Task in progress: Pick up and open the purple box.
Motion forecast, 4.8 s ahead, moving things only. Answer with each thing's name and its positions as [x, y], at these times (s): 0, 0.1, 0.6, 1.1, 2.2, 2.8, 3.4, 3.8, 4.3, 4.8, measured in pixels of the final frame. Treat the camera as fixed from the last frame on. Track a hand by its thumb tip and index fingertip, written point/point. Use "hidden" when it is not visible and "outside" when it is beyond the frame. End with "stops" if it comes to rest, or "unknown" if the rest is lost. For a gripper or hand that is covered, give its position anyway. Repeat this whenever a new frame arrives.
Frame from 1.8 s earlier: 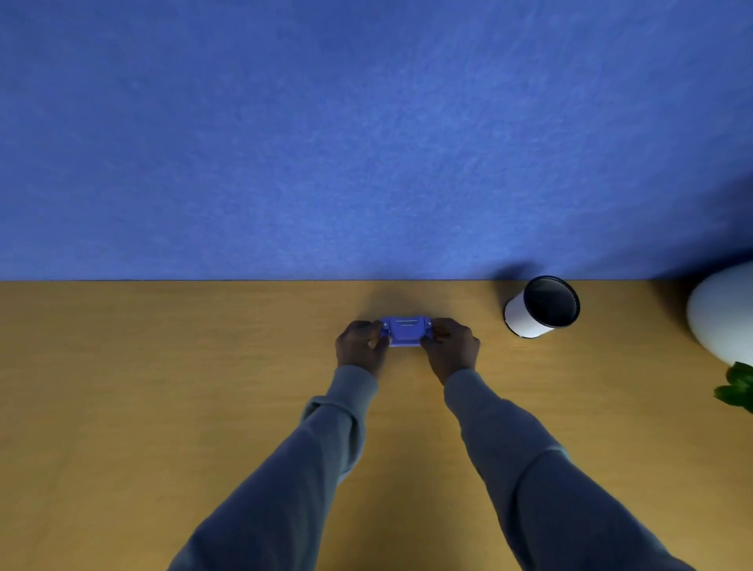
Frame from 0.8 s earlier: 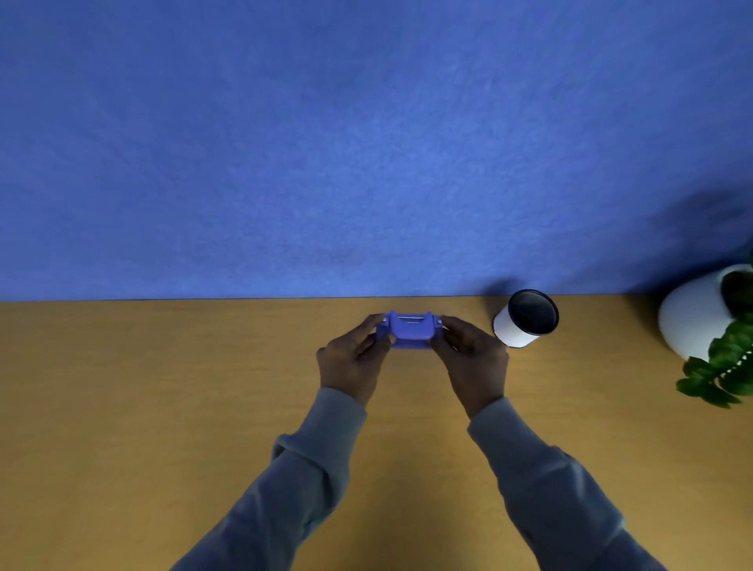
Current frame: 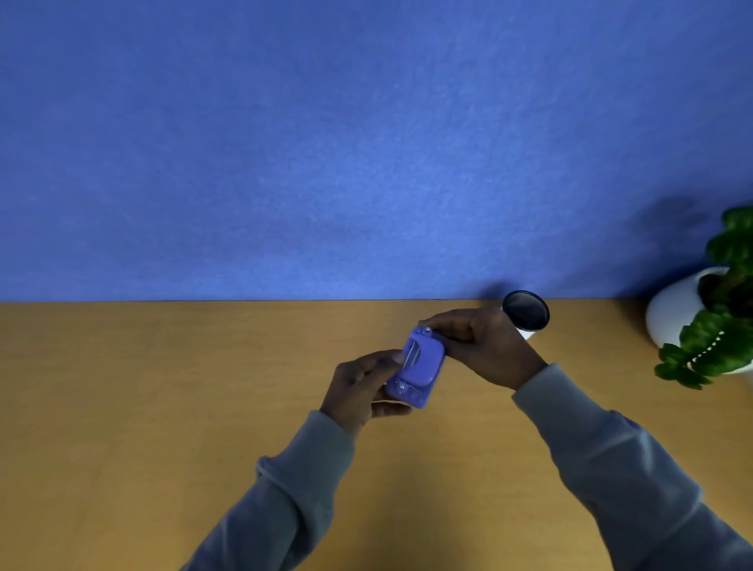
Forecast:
purple hole punch body: [416, 367] [419, 375] [419, 384] [428, 387] [434, 401] [429, 401] [418, 380] [420, 372] [417, 372] [425, 369]
left hand: [405, 358]/[409, 358] [412, 364]/[418, 364] [416, 374]/[419, 374] [427, 380]/[428, 375] [428, 394]/[434, 386] [424, 395]/[427, 392] [413, 372]/[416, 375] [413, 366]/[420, 368] [410, 363]/[414, 368] [418, 361]/[422, 365]
right hand: [435, 340]/[425, 325] [434, 345]/[422, 328] [432, 377]/[425, 352] [439, 337]/[427, 353] [410, 356]/[417, 362] [403, 352]/[410, 371] [441, 402]/[420, 397] [447, 405]/[428, 384] [442, 407]/[426, 382] [413, 416]/[412, 382]

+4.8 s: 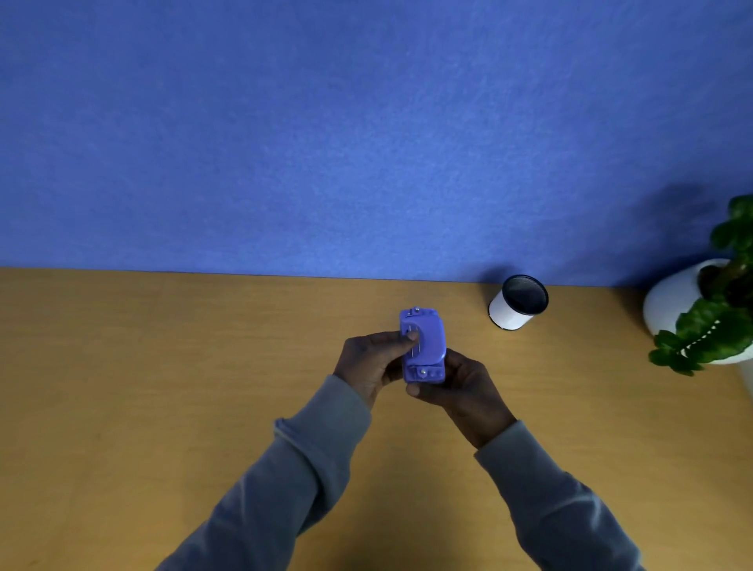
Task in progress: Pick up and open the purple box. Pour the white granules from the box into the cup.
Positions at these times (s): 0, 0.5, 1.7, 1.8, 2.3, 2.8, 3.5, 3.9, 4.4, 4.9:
purple hole punch body: [424, 345] [418, 348] [434, 354] [434, 352] [438, 360] [439, 355] [437, 358] [397, 341] [367, 350] [360, 354]
left hand: [417, 336]/[420, 340] [415, 338]/[415, 345] [447, 346]/[417, 347] [462, 353]/[425, 353] [460, 360]/[434, 367] [461, 356]/[435, 361] [455, 350]/[429, 359] [403, 334]/[384, 341] [382, 347]/[366, 351] [375, 353]/[360, 359]
right hand: [410, 389]/[409, 357] [403, 391]/[408, 363] [438, 327]/[409, 321] [438, 327]/[409, 321] [439, 334]/[410, 327] [435, 328]/[410, 326] [439, 333]/[410, 336] [447, 324]/[421, 317] [454, 320]/[428, 311] [456, 322]/[430, 314]

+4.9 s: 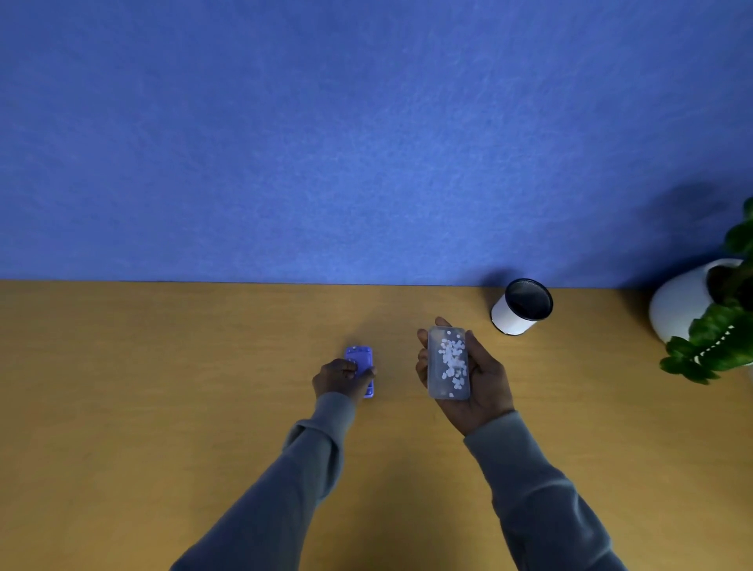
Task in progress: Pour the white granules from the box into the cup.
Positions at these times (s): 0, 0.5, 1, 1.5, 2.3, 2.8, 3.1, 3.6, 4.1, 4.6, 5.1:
translucent plastic tray: [448, 364] [450, 360] [454, 342] [457, 338] [431, 351] [445, 352] [468, 344] [504, 331] [530, 320] [535, 326] [553, 302]
left hand: [375, 363]/[360, 369] [374, 361]/[358, 368] [380, 341]/[364, 348] [433, 354]/[440, 365] [408, 323]/[410, 328] [419, 327]/[421, 336] [435, 326]/[439, 335] [467, 306]/[473, 317] [472, 306]/[460, 289] [464, 329]/[446, 310] [462, 331]/[448, 310]
right hand: [460, 332]/[433, 324] [461, 328]/[434, 320] [468, 310]/[442, 300] [478, 309]/[455, 300] [473, 337]/[449, 337] [480, 335]/[458, 340] [500, 327]/[480, 330] [536, 322]/[522, 328] [561, 317]/[547, 318] [568, 323]/[554, 327] [585, 296]/[571, 304]

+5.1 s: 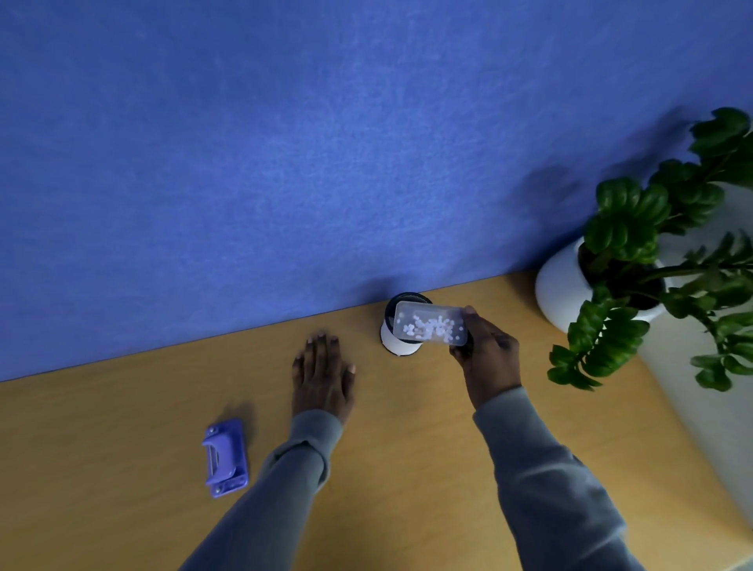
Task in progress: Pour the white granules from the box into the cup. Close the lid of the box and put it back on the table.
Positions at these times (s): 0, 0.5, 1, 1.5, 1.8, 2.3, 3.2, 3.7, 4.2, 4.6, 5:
translucent plastic tray: [431, 324] [423, 312] [408, 315] [404, 322] [405, 324] [409, 322] [432, 315] [433, 318] [400, 346] [394, 354] [385, 366]
left hand: [348, 368]/[331, 343] [352, 370]/[329, 343] [355, 370]/[330, 341] [354, 372]/[329, 342] [354, 373]/[329, 343] [355, 371]/[330, 341] [356, 370]/[332, 341] [343, 347]/[332, 335] [373, 329]/[375, 345] [366, 345]/[372, 351] [359, 361]/[362, 368]
right hand: [463, 310]/[450, 323] [445, 286]/[446, 315] [425, 304]/[417, 305] [424, 334]/[418, 335] [420, 337]/[416, 339] [420, 338]/[417, 338] [451, 318]/[455, 320] [452, 329]/[453, 321] [422, 352]/[421, 347] [445, 351]/[431, 348] [423, 364]/[408, 353]

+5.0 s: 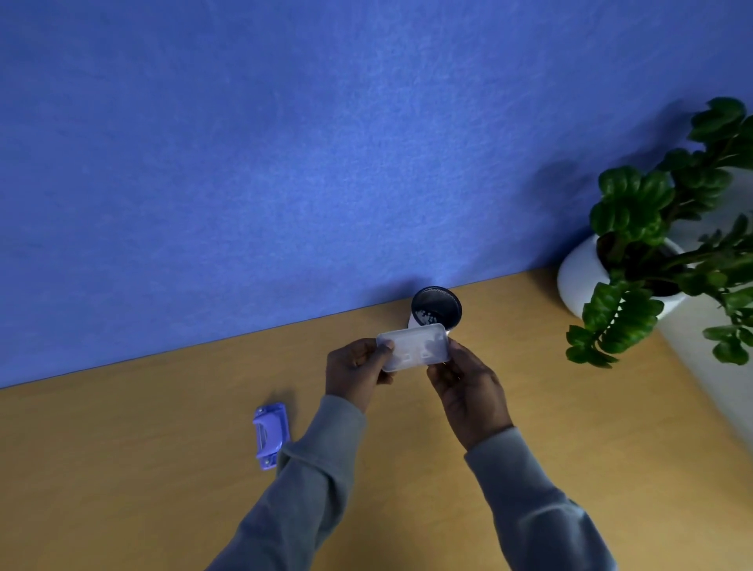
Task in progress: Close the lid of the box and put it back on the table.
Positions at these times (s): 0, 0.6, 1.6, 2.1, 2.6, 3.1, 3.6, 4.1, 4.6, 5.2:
purple hole punch body: [272, 434] [272, 434] [272, 434] [272, 434] [272, 434] [266, 428] [262, 430] [277, 435] [321, 453] [315, 457]
translucent plastic tray: [413, 347] [372, 382] [324, 462] [339, 435] [343, 438] [345, 442] [350, 442] [347, 438] hidden hidden
left hand: [389, 344]/[392, 349] [354, 373]/[358, 384] [311, 476]/[314, 470] [270, 445]/[275, 454] [289, 425]/[266, 432] [288, 425]/[270, 440] [285, 423]/[273, 444] [304, 422]/[277, 424] [344, 454]/[319, 446] [341, 455]/[317, 450]
right hand: [447, 346]/[434, 336] [407, 353]/[396, 358] [337, 397]/[273, 430] [346, 387]/[300, 406] [350, 393]/[306, 412] [352, 395]/[307, 413] [364, 395]/[316, 411] [361, 387]/[311, 404] [339, 394]/[290, 403] [337, 398]/[291, 403]

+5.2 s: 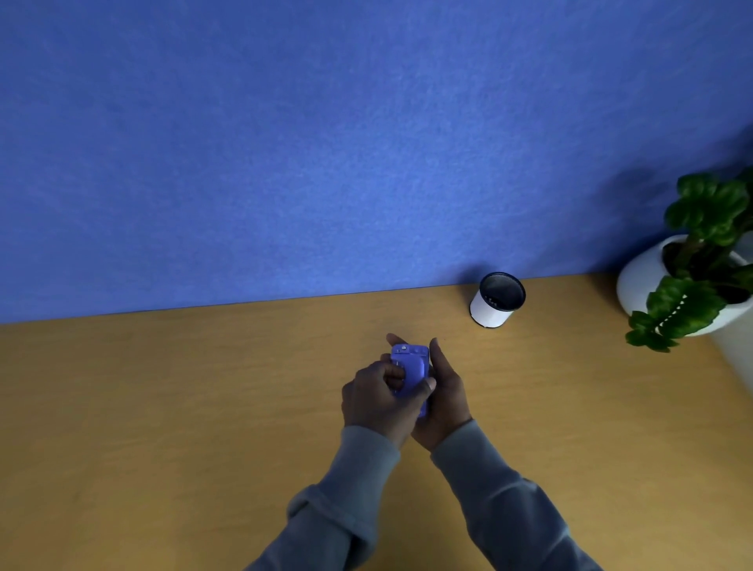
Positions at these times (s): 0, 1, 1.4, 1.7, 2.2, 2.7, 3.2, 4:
purple hole punch body: [412, 377] [420, 379] [411, 383] [404, 384] [396, 388] [386, 379] [381, 353] [373, 312]
left hand: [435, 375]/[412, 373] [392, 382]/[393, 386] [379, 380]/[378, 361] [381, 389]/[375, 360] [382, 384]/[379, 359] [370, 377]/[371, 359] [359, 356]/[368, 348] [355, 328]/[359, 319]
right hand: [425, 340]/[384, 343] [448, 343]/[414, 340] [449, 354]/[425, 341] [444, 361]/[422, 346] [435, 374]/[421, 353] [419, 375]/[409, 354] [417, 352]/[405, 346] [403, 325]/[397, 319]

